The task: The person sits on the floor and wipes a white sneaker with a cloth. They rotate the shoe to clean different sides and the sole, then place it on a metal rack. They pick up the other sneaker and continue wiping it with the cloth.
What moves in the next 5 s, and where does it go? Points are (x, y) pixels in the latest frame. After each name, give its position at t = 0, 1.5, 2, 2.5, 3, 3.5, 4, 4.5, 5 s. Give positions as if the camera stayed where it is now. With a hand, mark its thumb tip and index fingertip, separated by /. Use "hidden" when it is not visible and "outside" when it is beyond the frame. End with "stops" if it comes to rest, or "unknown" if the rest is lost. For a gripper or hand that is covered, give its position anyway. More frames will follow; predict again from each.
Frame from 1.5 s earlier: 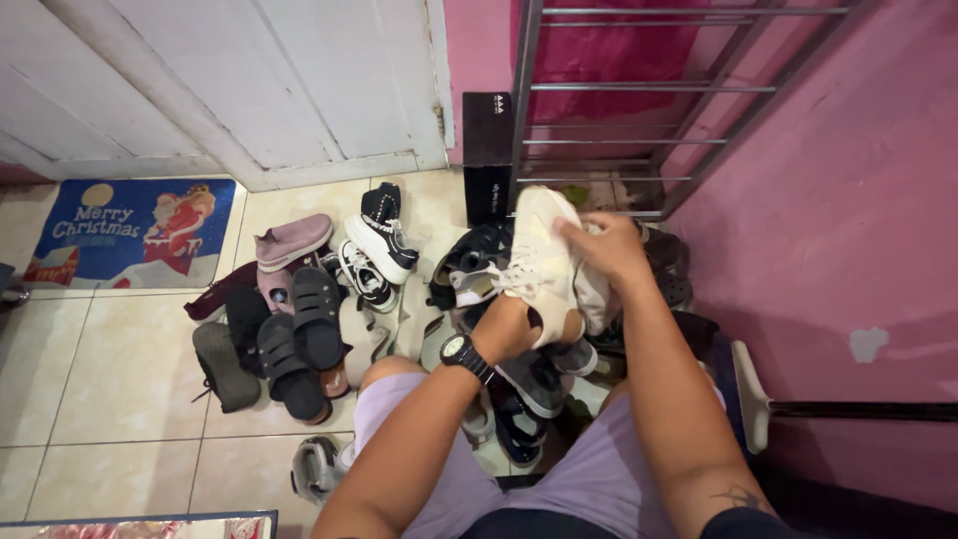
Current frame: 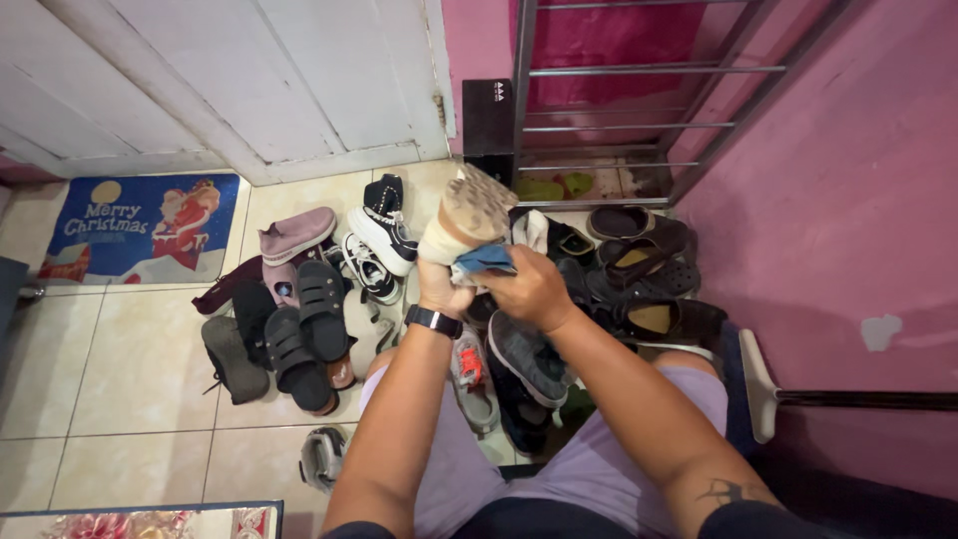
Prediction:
cream-white sneaker with tan heel: (467, 217) (499, 228) (503, 220) (491, 227) (464, 220) (489, 234) (491, 233) (485, 229) (492, 241)
off-white wiping cloth: (482, 265) (516, 311) (549, 277) (529, 295) (540, 224) (537, 201) (535, 195) (546, 201) (550, 246)
left hand: (441, 223)/(462, 205) (505, 268)/(502, 234) (476, 263)/(489, 246) (465, 231)/(483, 219) (463, 235)/(474, 241) (490, 247)/(500, 247) (499, 253)/(502, 257) (499, 254)/(496, 259) (510, 259)/(508, 259)
right hand: (489, 278)/(471, 271) (543, 218)/(508, 235) (533, 259)/(519, 216) (501, 257)/(500, 236) (552, 220)/(559, 195) (523, 237)/(522, 210) (519, 234)/(532, 199) (535, 226)/(542, 198) (552, 228)/(550, 204)

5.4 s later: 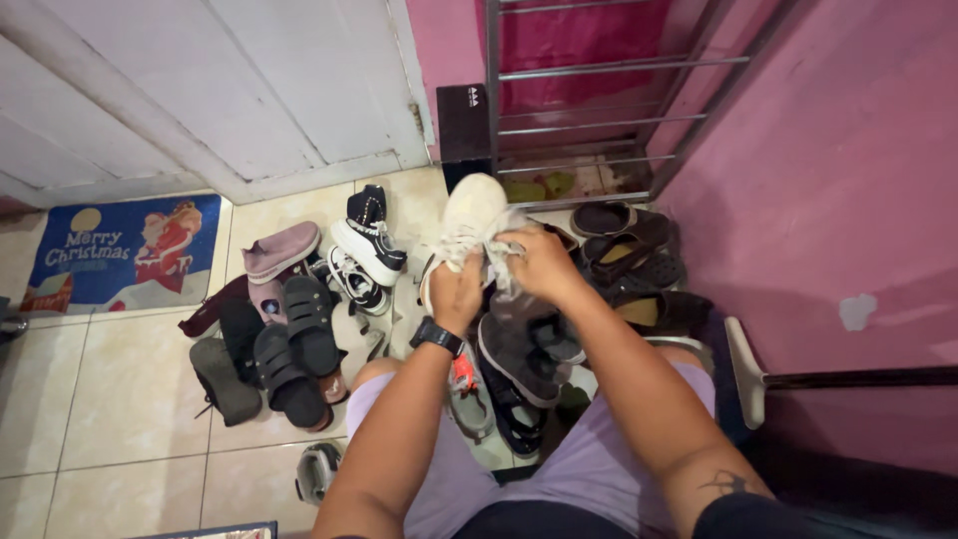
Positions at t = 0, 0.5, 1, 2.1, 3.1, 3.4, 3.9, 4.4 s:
cream-white sneaker with tan heel: (465, 232) (443, 218) (460, 218) (500, 255) (479, 252) (452, 241) (440, 248) (453, 245)
off-white wiping cloth: (506, 255) (478, 270) (490, 260) (546, 292) (537, 219) (548, 228) (477, 242) (540, 219)
left hand: (477, 250)/(480, 255) (443, 237)/(447, 237) (462, 236)/(467, 240) (486, 271)/(493, 261) (444, 238)/(467, 235) (432, 237)/(444, 234) (490, 282)/(498, 280) (475, 250)/(479, 253)
right hand: (514, 248)/(502, 225) (483, 284)/(474, 264) (490, 262)/(490, 244) (540, 219)/(531, 209) (528, 248)/(525, 214) (551, 204)/(564, 189) (476, 274)/(483, 225) (542, 237)/(540, 206)

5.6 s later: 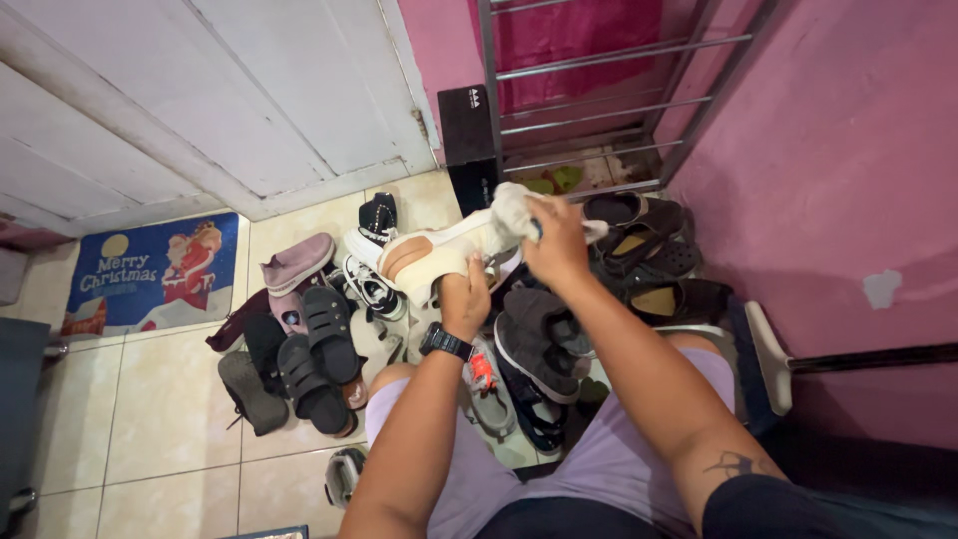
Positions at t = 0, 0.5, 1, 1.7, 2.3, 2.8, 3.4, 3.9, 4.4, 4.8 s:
cream-white sneaker with tan heel: (449, 252) (447, 250) (441, 250) (446, 250) (438, 244) (439, 244) (436, 250) (434, 254) (424, 261) (444, 256)
off-white wiping cloth: (518, 211) (513, 209) (498, 213) (513, 217) (523, 204) (520, 208) (499, 216) (494, 219) (480, 227) (505, 221)
right hand: (526, 240)/(520, 205) (524, 242)/(517, 204) (520, 251)/(505, 213) (528, 239)/(519, 206) (531, 231)/(530, 200) (525, 234)/(524, 197) (515, 248)/(504, 210) (516, 251)/(503, 211) (509, 264)/(492, 225) (516, 249)/(512, 210)

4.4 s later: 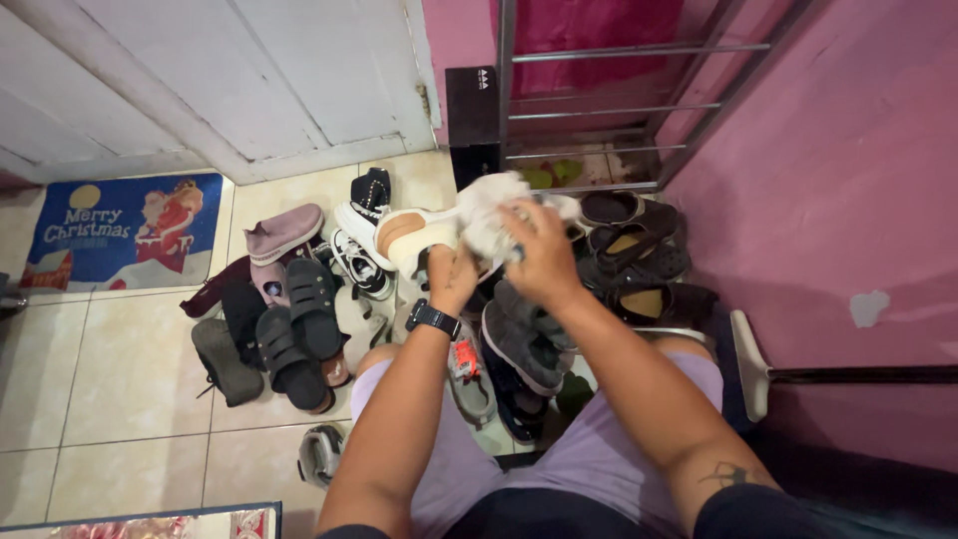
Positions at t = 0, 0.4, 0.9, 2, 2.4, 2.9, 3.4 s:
cream-white sneaker with tan heel: (428, 241) (448, 237) (444, 233) (430, 238) (426, 237) (437, 236) (448, 233)
off-white wiping cloth: (489, 211) (515, 207) (518, 200) (488, 212) (487, 213) (499, 208) (525, 201)
right hand: (516, 251)/(503, 210) (523, 236)/(523, 196) (527, 234)/(527, 191) (513, 247)/(497, 206) (512, 251)/(497, 210) (519, 241)/(508, 201) (532, 231)/(530, 189)

